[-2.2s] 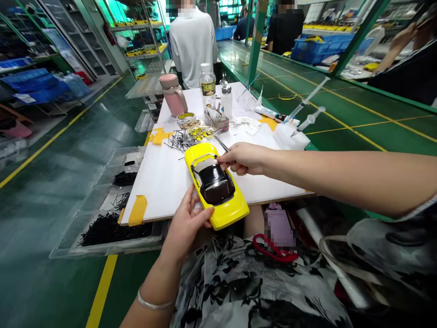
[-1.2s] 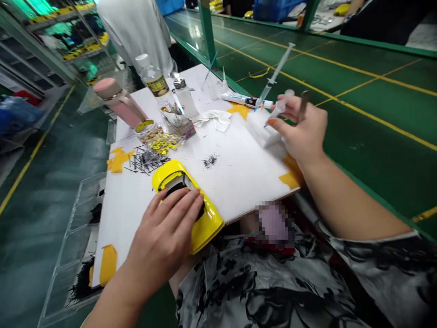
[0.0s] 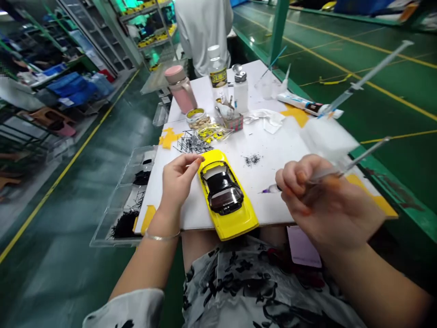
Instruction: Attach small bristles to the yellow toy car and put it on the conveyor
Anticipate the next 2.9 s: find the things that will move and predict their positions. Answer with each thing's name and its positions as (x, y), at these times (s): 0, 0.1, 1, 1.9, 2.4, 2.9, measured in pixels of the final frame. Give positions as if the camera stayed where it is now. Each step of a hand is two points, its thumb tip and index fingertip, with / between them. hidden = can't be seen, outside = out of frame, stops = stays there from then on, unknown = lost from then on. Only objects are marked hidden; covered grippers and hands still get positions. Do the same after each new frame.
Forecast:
metal tweezers: (358, 161) (337, 173) (275, 205) (314, 191) (312, 186) (322, 161)
glue syringe with purple needle: (307, 180) (292, 191) (240, 216) (273, 205) (275, 202) (286, 186)
left hand: (202, 160)/(203, 159) (202, 154)/(203, 155) (191, 156)/(194, 158) stops
right hand: (327, 175)/(305, 184) (383, 165)/(296, 204) (249, 205)/(244, 221) (290, 187)/(287, 208) (284, 184)/(283, 206) (289, 171)/(281, 195)

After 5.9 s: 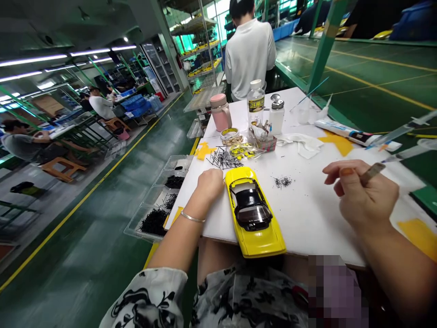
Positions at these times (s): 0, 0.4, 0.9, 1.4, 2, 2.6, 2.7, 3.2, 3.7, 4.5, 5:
metal tweezers: (369, 175) (348, 228) (321, 297) (304, 253) (301, 229) (293, 233) (294, 234) (302, 233) (288, 243) (422, 209) (305, 171)
thin black bristle strip: hidden (219, 211) (263, 257) (261, 251) (259, 228) (257, 228) (258, 228) (257, 227) (257, 228) hidden hidden
left hand: (219, 181)/(221, 181) (228, 212)/(231, 212) (247, 273)/(257, 276) (249, 260)/(255, 261) (225, 215)/(218, 197) (234, 219)/(220, 194) (240, 223)/(223, 193) (245, 222)/(227, 191) (246, 224)/(227, 191) (247, 220)/(230, 192) (242, 220)/(228, 199)
right hand: (340, 166)/(324, 172) (310, 219)/(304, 211) (285, 259)/(271, 257) (275, 245)/(272, 249) (274, 225)/(271, 226) (273, 226)/(267, 225) (273, 225)/(267, 224) (281, 224)/(273, 218) (275, 232)/(269, 226) (367, 197)/(351, 209) (283, 180)/(282, 179)

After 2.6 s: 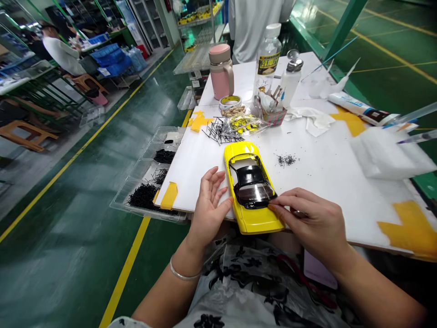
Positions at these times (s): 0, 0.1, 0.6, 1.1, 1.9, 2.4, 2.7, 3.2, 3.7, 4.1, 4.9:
metal tweezers: (298, 212) (298, 213) (307, 212) (289, 221) outside (317, 147) (313, 155) (308, 154) stops
left hand: (234, 196)/(219, 169) (240, 201)/(222, 168) (245, 200)/(227, 167) (246, 201)/(228, 167) (249, 198)/(230, 167) (243, 198)/(228, 175) (241, 199)/(233, 182) (239, 202)/(234, 187) (238, 204)/(235, 189) stops
right hand: (275, 205)/(270, 203) (275, 204)/(270, 203) (284, 202)/(277, 196) (276, 210)/(270, 204) (384, 178)/(356, 190) (290, 157)/(288, 156) (286, 160)/(284, 158) (283, 158)/(281, 160) stops

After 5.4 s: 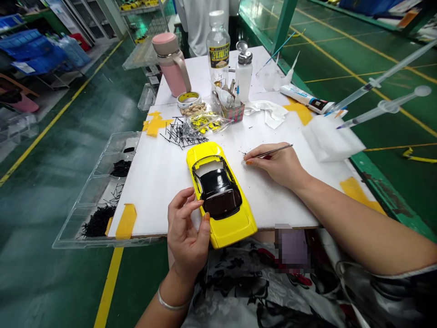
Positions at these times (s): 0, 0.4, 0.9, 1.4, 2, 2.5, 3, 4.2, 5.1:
metal tweezers: (268, 153) (269, 153) (271, 152) (270, 153) (289, 177) (283, 215) (284, 213) (258, 207) (260, 209)
left hand: (207, 216)/(202, 203) (207, 215)/(203, 204) (207, 216)/(204, 205) (207, 217)/(204, 205) (207, 217)/(204, 205) (192, 222)/(195, 205) (192, 222)/(197, 207) stops
right hand: (247, 160)/(245, 160) (247, 160)/(245, 159) (248, 158)/(246, 157) (247, 160)/(245, 159) (254, 170)/(248, 172) (254, 195)/(245, 195) (253, 194)/(243, 195) (260, 190)/(241, 183) (257, 190)/(241, 184)

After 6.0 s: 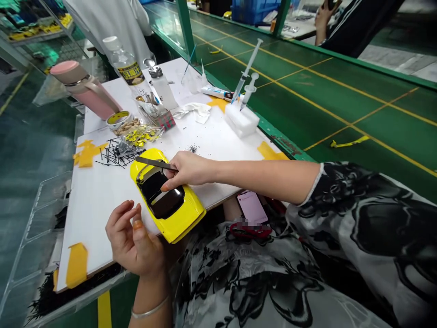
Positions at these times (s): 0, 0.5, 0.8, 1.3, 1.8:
yellow toy car body: (167, 195) (352, 135) (356, 128) (358, 131) (359, 136)
metal tweezers: (156, 163) (336, 116) (417, 96) (384, 101) (393, 113)
left hand: (141, 221)/(139, 213) (182, 246)/(185, 240) (246, 230)/(253, 222) (254, 210)/(255, 203) (254, 208)/(255, 199)
right hand: (159, 191)/(180, 178) (362, 111)/(365, 111) (367, 120)/(372, 115) (374, 109)/(370, 109) (361, 126)/(368, 131)

